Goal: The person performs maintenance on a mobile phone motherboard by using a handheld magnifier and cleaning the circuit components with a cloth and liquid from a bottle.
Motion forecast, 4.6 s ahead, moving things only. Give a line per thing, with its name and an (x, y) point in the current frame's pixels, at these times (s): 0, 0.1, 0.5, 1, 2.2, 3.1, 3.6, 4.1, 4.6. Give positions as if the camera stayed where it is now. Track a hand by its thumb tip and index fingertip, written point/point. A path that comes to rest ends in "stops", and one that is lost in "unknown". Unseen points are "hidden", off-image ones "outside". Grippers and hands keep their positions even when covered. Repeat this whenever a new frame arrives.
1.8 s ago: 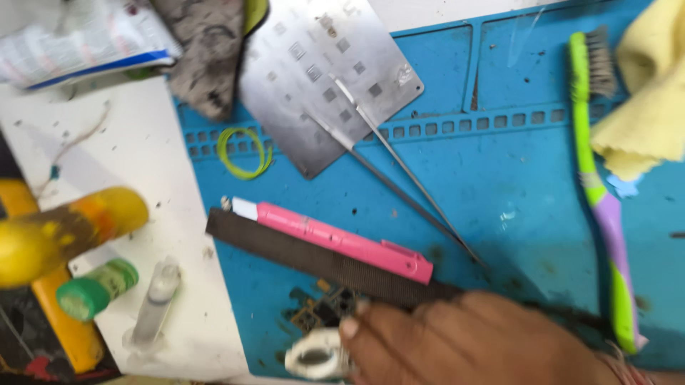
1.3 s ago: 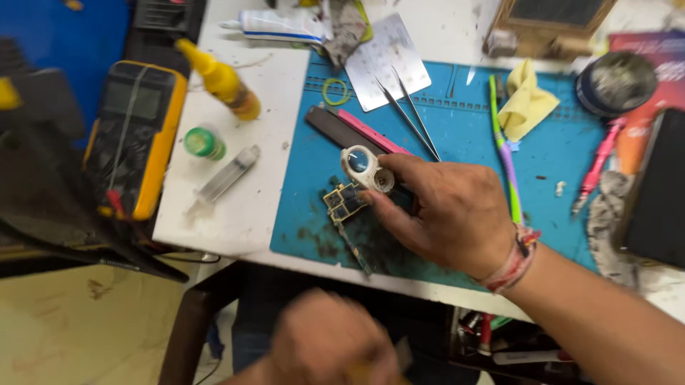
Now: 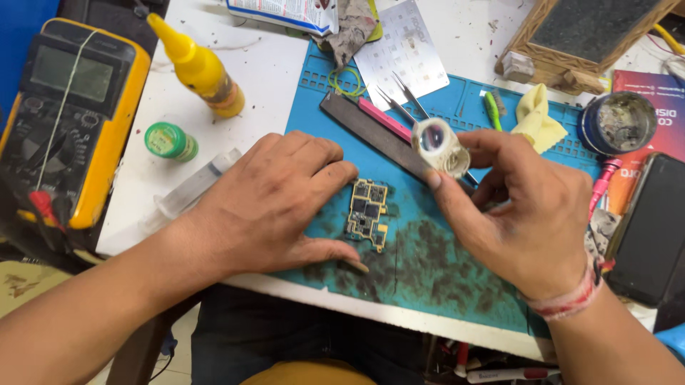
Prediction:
white folding magnifier loupe: (441, 148) (428, 157) (392, 193) (398, 201) (408, 204) (409, 206) (412, 198) (407, 192) (405, 191)
phone motherboard: (367, 213) (368, 213) (386, 223) (386, 227) (390, 223) (389, 219) (391, 213) (389, 210) (386, 208)
left hand: (355, 260)/(350, 170) (355, 248)/(347, 171) (369, 239)/(357, 170) (377, 236)/(354, 170) (382, 234)/(357, 169) (378, 215)/(358, 175) (386, 224)/(356, 167) stops
right hand: (435, 173)/(461, 142) (426, 181)/(446, 150) (402, 221)/(413, 173) (409, 230)/(420, 178) (418, 240)/(429, 185) (427, 250)/(431, 187) (428, 246)/(435, 181) (428, 235)/(426, 175) (425, 235)/(423, 178)

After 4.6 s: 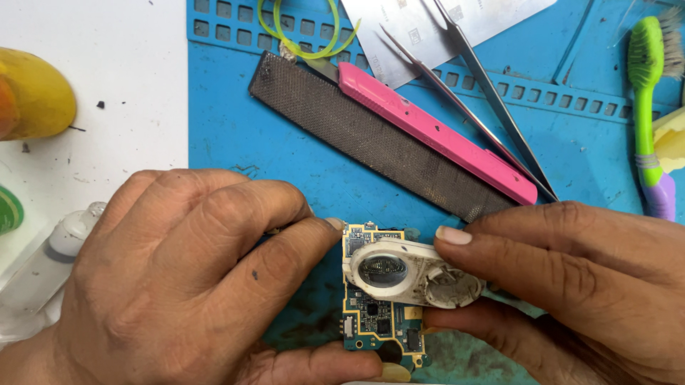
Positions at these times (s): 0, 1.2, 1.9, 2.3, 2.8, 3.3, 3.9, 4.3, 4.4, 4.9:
white folding magnifier loupe: (413, 275) (410, 281) (560, 124) (576, 134) (654, 34) stops
phone motherboard: (379, 295) (373, 301) (370, 291) (365, 300) (345, 265) stops
left hand: (380, 372)/(320, 232) (374, 374)/(312, 233) (360, 366)/(322, 243) outside/(332, 292) outside outside outside outside outside outside
right hand: (439, 314)/(444, 234) (445, 322)/(442, 237) (528, 209)/(639, 124) (586, 235)/outside unknown

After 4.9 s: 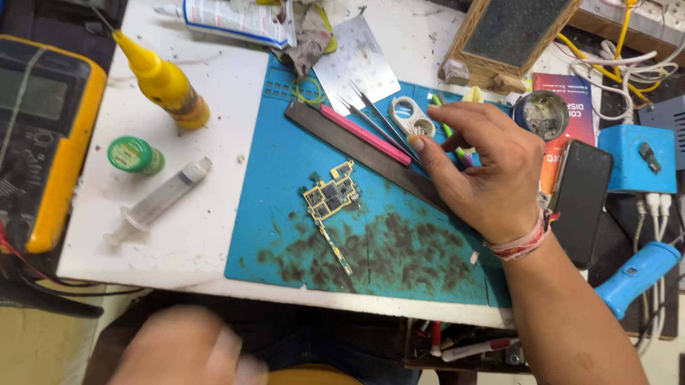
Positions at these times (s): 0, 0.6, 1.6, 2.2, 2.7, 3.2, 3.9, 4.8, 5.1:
pink utility knife: (365, 135) (365, 135) (358, 120) (383, 125) (424, 128) (409, 123) (400, 194) (394, 195) (393, 195)
left hand: (294, 324)/(258, 277) (312, 230)/(292, 177) (312, 220)/(295, 173) (305, 216)/(300, 150) (315, 225)/(300, 150) (311, 217)/(295, 151) (309, 222)/(299, 153) stops
right hand: (419, 138)/(435, 111) (397, 145)/(407, 111) (379, 153)/(386, 129) (423, 133)/(433, 135) (497, 139)/(492, 135) (396, 127)/(405, 114) (383, 212)/(375, 192) (381, 215)/(368, 194) (378, 215)/(366, 194)

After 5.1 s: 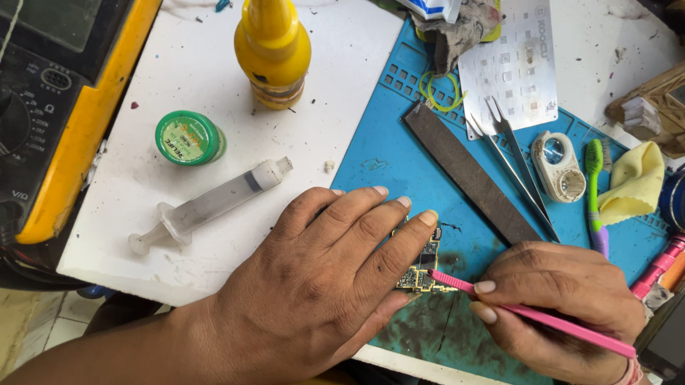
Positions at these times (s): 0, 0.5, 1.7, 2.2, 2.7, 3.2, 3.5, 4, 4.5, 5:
phone motherboard: (423, 260) (423, 262) (433, 262) (436, 274) (435, 272) (431, 280) (428, 285) stops
pink utility knife: (533, 313) (534, 305) (554, 341) (508, 344) (504, 338) (515, 333) (512, 333) (503, 334) (510, 331) (515, 330)
left hand: (402, 307)/(428, 217) (404, 306)/(428, 216) (403, 308)/(425, 221) (415, 313)/(424, 226) (416, 314)/(424, 230) (403, 317)/(426, 237) (398, 325)/(429, 248) (402, 331)/(428, 247) (397, 330)/(429, 245) (393, 330)/(427, 244)
right hand: (485, 305)/(485, 281) (484, 302)/(490, 275) (488, 306)/(500, 291) (460, 323)/(482, 312) (450, 315)/(469, 298) (465, 312)/(479, 292) (468, 320)/(470, 303) (460, 322)/(458, 299) (467, 319)/(462, 302) (468, 315)/(462, 292)

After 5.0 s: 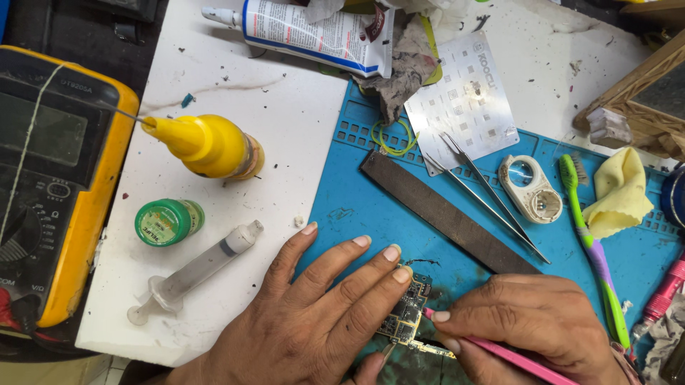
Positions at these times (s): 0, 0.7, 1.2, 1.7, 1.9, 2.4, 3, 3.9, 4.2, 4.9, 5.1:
phone motherboard: (406, 310) (405, 309) (405, 310) (399, 315) (403, 316) (402, 327) (386, 309) stops
pink utility knife: (498, 351) (505, 355) (528, 342) (506, 356) (493, 346) (540, 344) (508, 363) (472, 366) (468, 361) (476, 363) (491, 352)
left hand: (382, 359)/(398, 273) (380, 357)/(400, 273) (374, 357)/(398, 270) (351, 326)/(371, 268) (378, 364)/(393, 293) (372, 370)/(395, 295) (384, 354)/(369, 271) (384, 352)/(364, 280) stops
right hand: (457, 338)/(437, 316) (451, 341)/(433, 314) (459, 321)/(451, 288) (460, 322)/(456, 308) (457, 315)/(442, 291) (487, 322)/(477, 250) (460, 332)/(474, 320) (431, 350)/(441, 334) (427, 346)/(435, 328) (436, 352)/(447, 339) (445, 336)/(453, 323)

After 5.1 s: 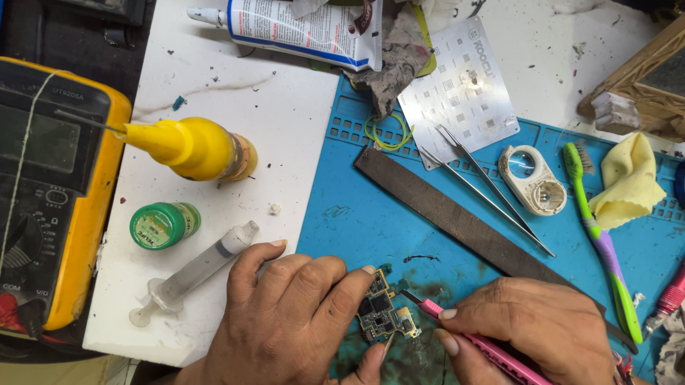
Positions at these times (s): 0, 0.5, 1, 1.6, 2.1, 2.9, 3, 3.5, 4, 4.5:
phone motherboard: (380, 308) (387, 320) (393, 318) (389, 321) (389, 321) (390, 321) (390, 322) (387, 302) (385, 302) (383, 297)
pink utility knife: (490, 346) (494, 347) (482, 363) (471, 357) (475, 354) (507, 373) (507, 375) (551, 327) (458, 301) (467, 296)
left hand: (379, 346)/(360, 273) (374, 356)/(382, 282) (365, 340)/(387, 296) (367, 340)/(388, 293) (369, 347)/(387, 294) (371, 351)/(386, 295) (370, 353)/(387, 294) (374, 346)/(378, 276) (372, 345)/(379, 276) (371, 340)/(374, 269)
right hand: (443, 330)/(449, 316) (444, 329)/(453, 312) (441, 349)/(441, 336) (430, 347)/(430, 324) (431, 347)/(433, 323) (450, 357)/(469, 351) (449, 359)/(468, 352) (478, 329)/(489, 298) (455, 317)/(441, 285) (451, 315)/(416, 284)

